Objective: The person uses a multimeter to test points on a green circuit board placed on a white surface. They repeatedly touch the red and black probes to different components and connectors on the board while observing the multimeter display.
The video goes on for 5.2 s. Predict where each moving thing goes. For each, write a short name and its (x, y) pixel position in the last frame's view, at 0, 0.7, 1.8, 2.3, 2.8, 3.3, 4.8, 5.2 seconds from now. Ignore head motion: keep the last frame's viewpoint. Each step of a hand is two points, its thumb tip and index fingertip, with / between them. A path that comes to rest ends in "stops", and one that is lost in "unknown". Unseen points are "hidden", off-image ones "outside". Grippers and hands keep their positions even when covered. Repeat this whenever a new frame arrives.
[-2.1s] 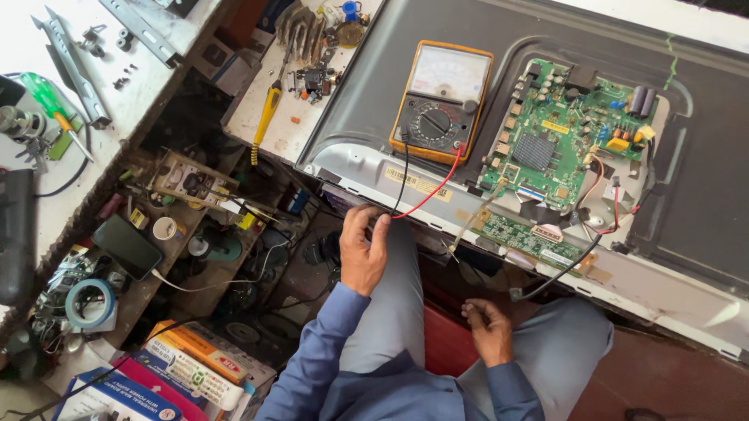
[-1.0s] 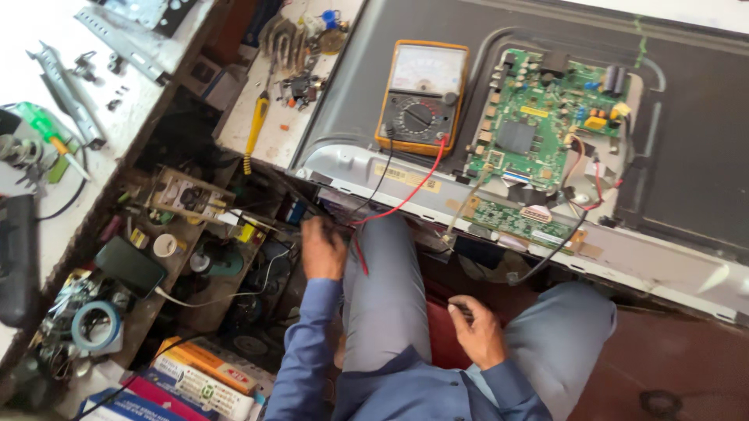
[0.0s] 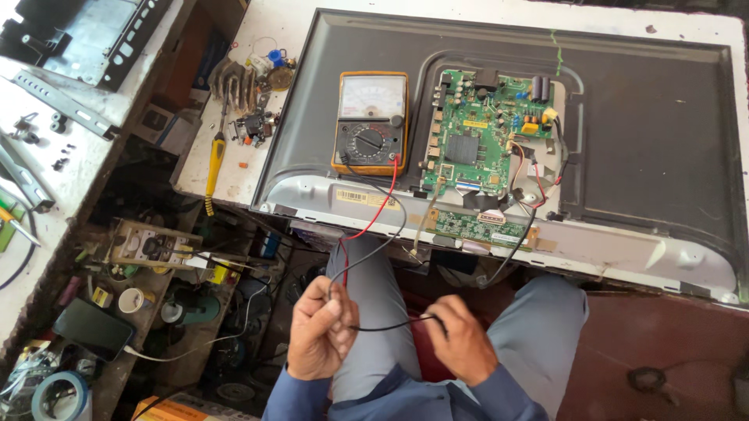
red multimeter probe with lead: (345, 264) (345, 264) (326, 276) (402, 320) (522, 320) (519, 287) (514, 270) (515, 266)
black multimeter probe with lead: (431, 318) (388, 309) (354, 290) (358, 303) (368, 301) (402, 181) (422, 144) (424, 143)
left hand: (334, 302)/(335, 299) (383, 304)/(391, 284) (360, 271)/(364, 255) (371, 289)/(385, 282) (381, 283)/(397, 276) (417, 183)/(413, 169) (423, 159)/(422, 144) (424, 158)/(424, 140)
right hand: (428, 319)/(429, 312) (381, 327)/(394, 304) (396, 308)/(394, 301) (411, 341)/(414, 333) (526, 311)/(533, 311) (529, 307)/(537, 288) (511, 264)/(509, 262) (503, 257)/(511, 252)

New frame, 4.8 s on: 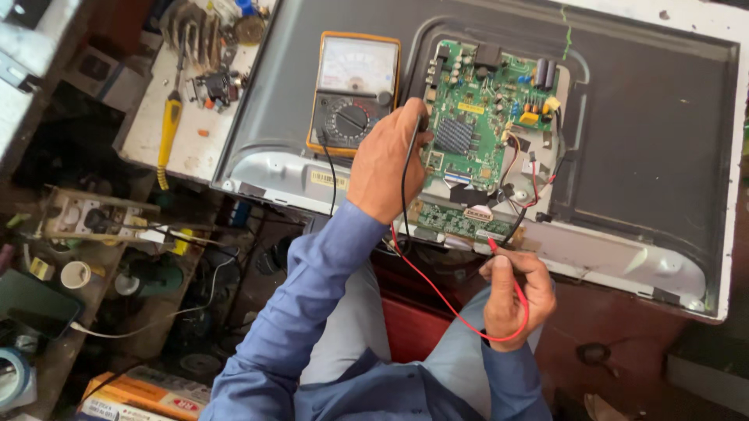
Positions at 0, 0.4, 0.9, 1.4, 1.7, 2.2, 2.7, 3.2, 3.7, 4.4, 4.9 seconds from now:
left hand: (419, 139)/(420, 122) (420, 138)/(422, 118) (423, 138)/(425, 123) (421, 137)/(424, 123) (423, 137)/(424, 123) (427, 136)/(425, 123) (430, 141)/(428, 122) (425, 149)/(422, 124) (424, 159)/(421, 126) (421, 146)/(424, 134) (413, 147)/(421, 131)
right hand: (503, 257)/(500, 255) (495, 250)/(505, 245) (499, 242)/(508, 250) (498, 241)/(507, 248) (498, 243)/(507, 248) (503, 241)/(509, 246) (506, 239)/(512, 243) (502, 235)/(505, 244) (501, 231)/(505, 241) (499, 244)/(507, 250) (502, 243)/(510, 247)

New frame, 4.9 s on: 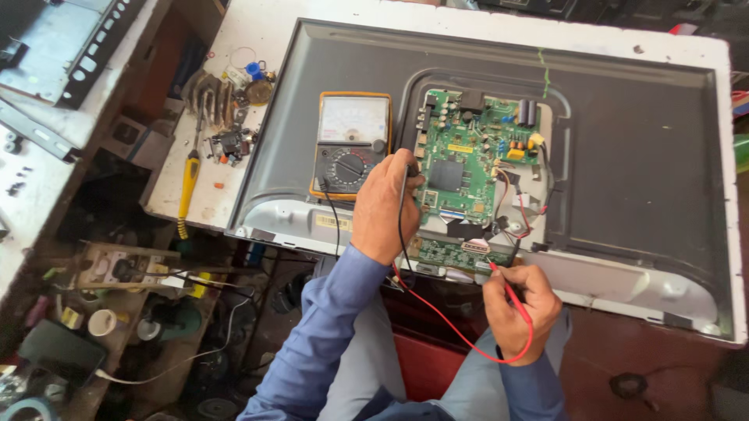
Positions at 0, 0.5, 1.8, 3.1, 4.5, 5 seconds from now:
red multimeter probe with lead: (508, 289) (505, 288) (493, 231) stops
right hand: (496, 272)/(504, 275) (495, 273)/(503, 277) (486, 223)/(481, 210) (484, 219)/(479, 208) (485, 220)/(481, 211) (487, 221)/(485, 211)

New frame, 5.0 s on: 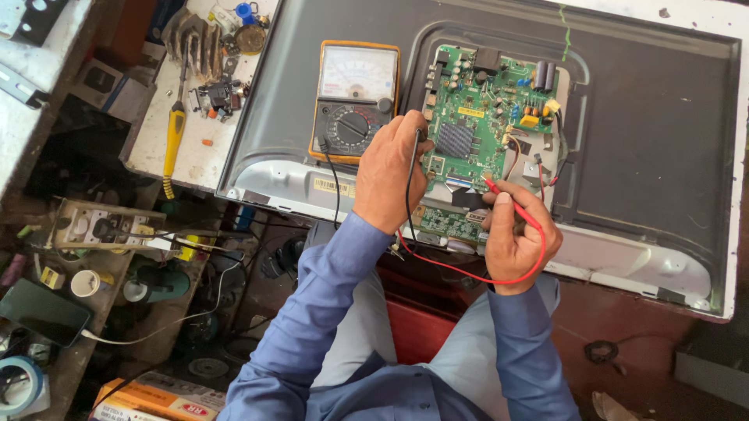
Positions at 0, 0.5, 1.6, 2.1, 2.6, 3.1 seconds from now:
red multimeter probe with lead: (510, 201) (501, 195) (495, 192) (493, 192) (517, 211) (514, 238)
right hand: (503, 193)/(501, 183) (493, 188)/(493, 179) (487, 184)/(489, 176) (485, 184)/(488, 175) (521, 207)/(515, 203) (511, 232)/(508, 217)

